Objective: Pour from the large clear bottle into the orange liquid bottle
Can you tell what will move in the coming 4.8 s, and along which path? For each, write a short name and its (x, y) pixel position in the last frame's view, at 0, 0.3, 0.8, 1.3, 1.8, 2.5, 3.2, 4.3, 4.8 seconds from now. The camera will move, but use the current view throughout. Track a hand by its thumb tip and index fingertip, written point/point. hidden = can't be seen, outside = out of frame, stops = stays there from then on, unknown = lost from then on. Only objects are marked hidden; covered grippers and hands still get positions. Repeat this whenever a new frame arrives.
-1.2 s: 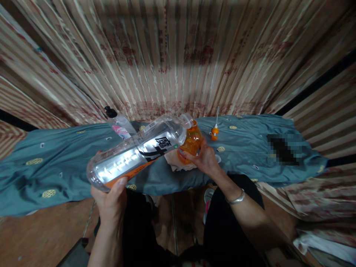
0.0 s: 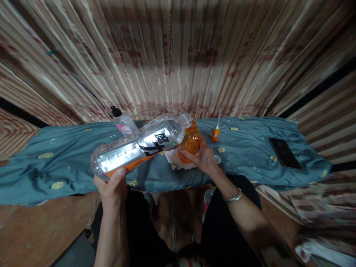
left hand: (127, 164)/(115, 150) (128, 166)/(116, 152) (131, 172)/(108, 156) (130, 172)/(105, 157) (131, 172)/(103, 159) (131, 174)/(103, 161) stops

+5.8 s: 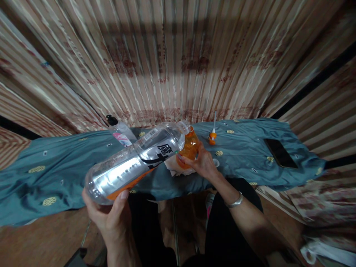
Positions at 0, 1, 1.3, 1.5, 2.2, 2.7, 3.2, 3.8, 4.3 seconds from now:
left hand: (127, 184)/(99, 174) (129, 185)/(98, 175) (128, 186)/(97, 176) (129, 186)/(98, 176) (130, 190)/(96, 179) (132, 191)/(96, 180) stops

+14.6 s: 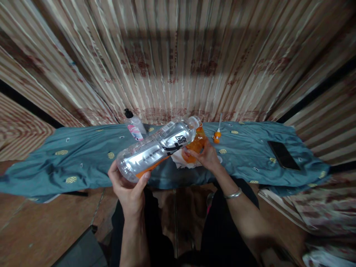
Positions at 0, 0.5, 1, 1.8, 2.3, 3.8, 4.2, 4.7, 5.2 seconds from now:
left hand: (149, 169)/(120, 159) (150, 171)/(123, 160) (150, 170)/(124, 159) (152, 172)/(123, 162) (150, 171)/(121, 161) (148, 168)/(120, 158) (145, 165)/(119, 154) (144, 164)/(121, 153) (144, 167)/(119, 156)

